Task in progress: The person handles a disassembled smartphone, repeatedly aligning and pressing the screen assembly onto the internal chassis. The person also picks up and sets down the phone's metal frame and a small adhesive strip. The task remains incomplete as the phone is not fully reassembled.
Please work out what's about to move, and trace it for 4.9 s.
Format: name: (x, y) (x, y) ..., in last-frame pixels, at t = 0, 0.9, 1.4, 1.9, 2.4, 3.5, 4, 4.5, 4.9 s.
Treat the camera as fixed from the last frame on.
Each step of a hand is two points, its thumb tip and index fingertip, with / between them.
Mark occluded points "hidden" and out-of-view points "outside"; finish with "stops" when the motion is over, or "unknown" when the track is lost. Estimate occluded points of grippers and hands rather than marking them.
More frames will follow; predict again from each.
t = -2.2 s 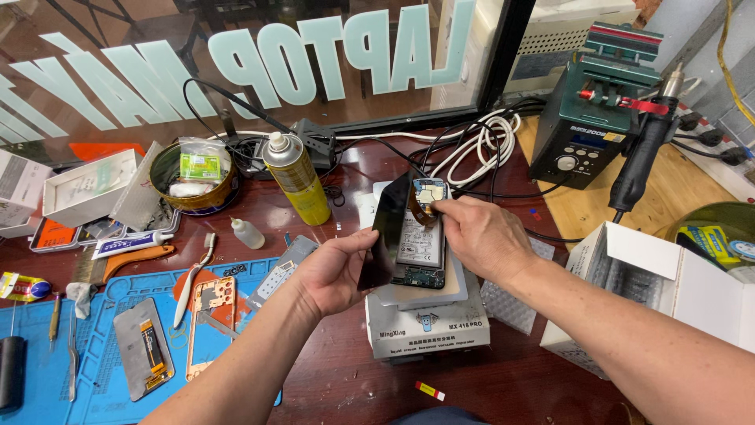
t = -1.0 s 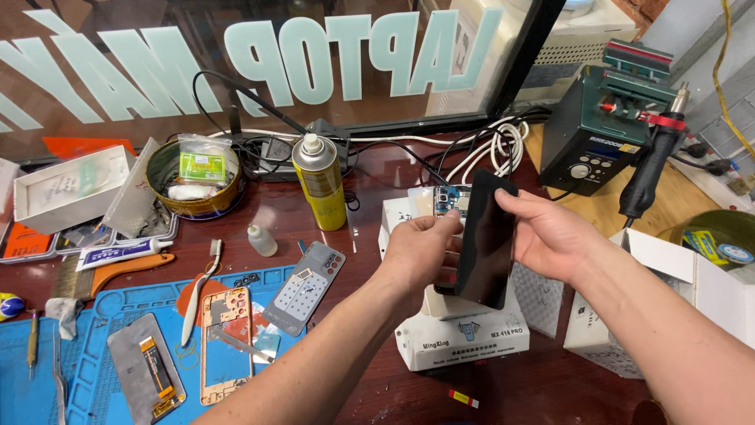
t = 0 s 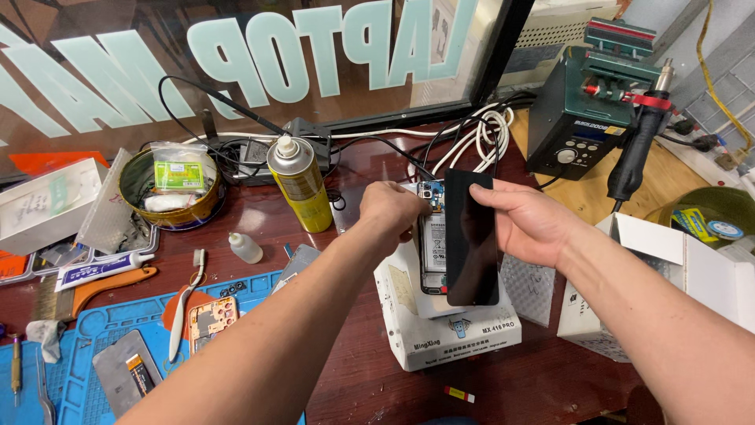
left hand: (428, 206)/(418, 205) (412, 218)/(413, 211) (410, 210)/(404, 192) (409, 210)/(405, 188) (412, 209)/(410, 185) (412, 214)/(401, 183) stops

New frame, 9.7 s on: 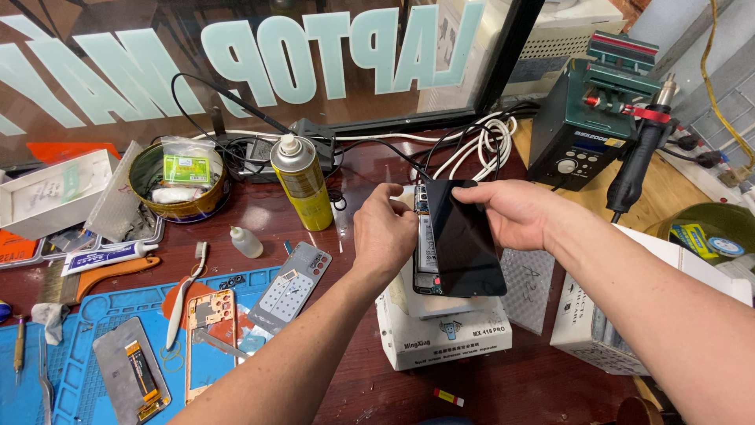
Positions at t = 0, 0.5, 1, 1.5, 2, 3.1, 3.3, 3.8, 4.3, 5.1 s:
black phone screen panel: (465, 238) (464, 238) (460, 236) (460, 237) (469, 236) (387, 230) (345, 262) (354, 271) (383, 275) (397, 271)
open phone chassis with battery: (433, 238) (433, 238) (433, 238) (433, 238) (440, 232) (305, 224) (273, 242) (270, 257) (313, 250) (321, 249)
left hand: (405, 215)/(397, 190) (405, 214)/(398, 189) (410, 219)/(401, 195) (407, 256)/(402, 257) (441, 237)/(437, 241) (289, 242)/(298, 217) (260, 255)/(275, 234) (259, 250)/(274, 232) (304, 227)/(320, 223) (309, 227)/(325, 220)
right hand: (459, 191)/(443, 202) (458, 192)/(445, 203) (469, 188)/(456, 189) (478, 188)/(461, 187) (481, 189)/(462, 189) (384, 140)/(357, 151) (339, 182)/(317, 189) (355, 191)/(327, 210) (384, 196)/(359, 212) (391, 191)/(366, 203)

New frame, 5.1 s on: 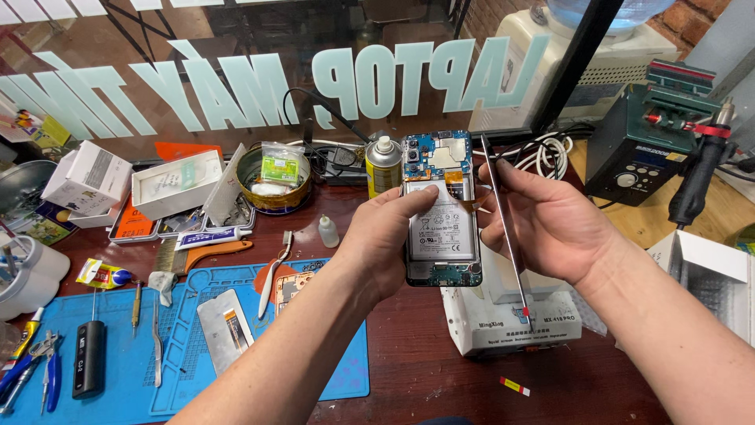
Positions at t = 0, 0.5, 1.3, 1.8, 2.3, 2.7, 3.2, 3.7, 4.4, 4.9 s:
black phone screen panel: (506, 228) (510, 230) (515, 228) (514, 225) (515, 229) (531, 220) (527, 225) (521, 228) (486, 231) (455, 225)
open phone chassis with battery: (441, 209) (447, 214) (452, 215) (456, 220) (455, 215) (463, 210) (460, 216) (455, 218) (427, 220) (395, 217)
left hand: (431, 191)/(440, 190) (427, 202)/(438, 198) (443, 241)/(446, 197) (445, 227)/(451, 207) (457, 253)/(446, 195) (446, 249)/(451, 187) (445, 227)/(457, 211) (410, 198)/(444, 203) (418, 219)/(430, 210) (391, 218)/(397, 207)
right hand: (505, 163)/(484, 171) (509, 168)/(490, 177) (515, 168)/(499, 178) (516, 169)/(500, 179) (516, 168)/(497, 177) (531, 162)/(510, 172) (525, 165)/(504, 178) (518, 169)/(499, 178) (483, 170)/(462, 179) (447, 163)/(427, 171)

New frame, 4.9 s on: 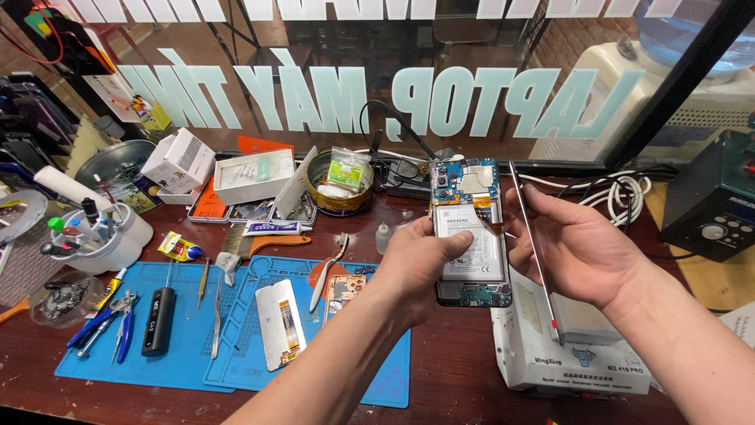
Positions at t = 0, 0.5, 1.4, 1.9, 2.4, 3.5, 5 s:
black phone screen panel: (534, 249) (548, 249) (525, 256) (528, 256) (563, 268) (633, 314) (637, 300)
open phone chassis with battery: (471, 233) (486, 235) (458, 242) (462, 241) (500, 248) (572, 268) (587, 261)
left hand: (468, 232)/(474, 223) (483, 228)/(488, 225) (470, 248)/(469, 231) (472, 246)/(471, 232) (495, 241)/(501, 235) (563, 277)/(567, 265) (554, 271)/(538, 260)
right hand: (534, 186)/(512, 191) (550, 190)/(528, 198) (521, 194)/(501, 204) (527, 194)/(507, 204) (567, 206)/(545, 215) (646, 254)/(623, 254) (643, 248)/(613, 255)

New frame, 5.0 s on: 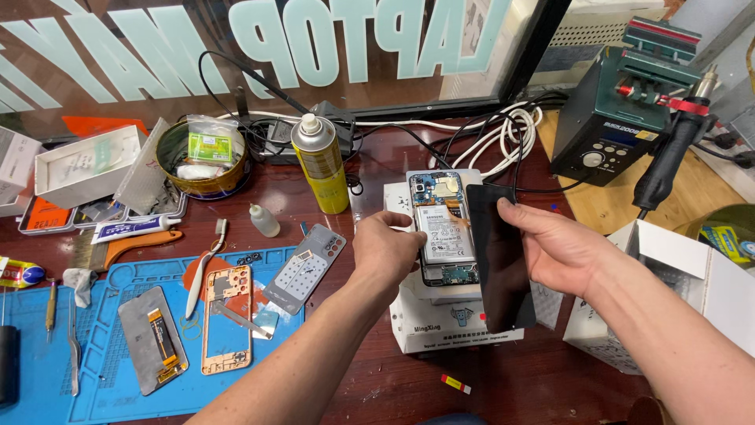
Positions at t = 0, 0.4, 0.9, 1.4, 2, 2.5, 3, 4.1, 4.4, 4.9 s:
black phone screen panel: (500, 257) (486, 251) (479, 234) (456, 219) (483, 214) (478, 210) (484, 228) (490, 216) stops
left hand: (421, 239)/(410, 227) (417, 226)/(419, 236) (462, 241)/(461, 238) (441, 222)/(440, 219) (492, 220)/(479, 206) (479, 219)/(477, 206) (466, 237)/(467, 229) (427, 195)/(395, 180) (430, 196)/(407, 186) (429, 196)/(412, 185)
right hand: (503, 202)/(480, 211) (492, 197)/(474, 201) (496, 180)/(486, 191) (487, 213)/(481, 206) (496, 214)/(483, 207) (499, 209)/(487, 207) (500, 190)/(484, 195) (492, 189)/(478, 192) (495, 190)/(483, 191) (498, 191)/(483, 186)

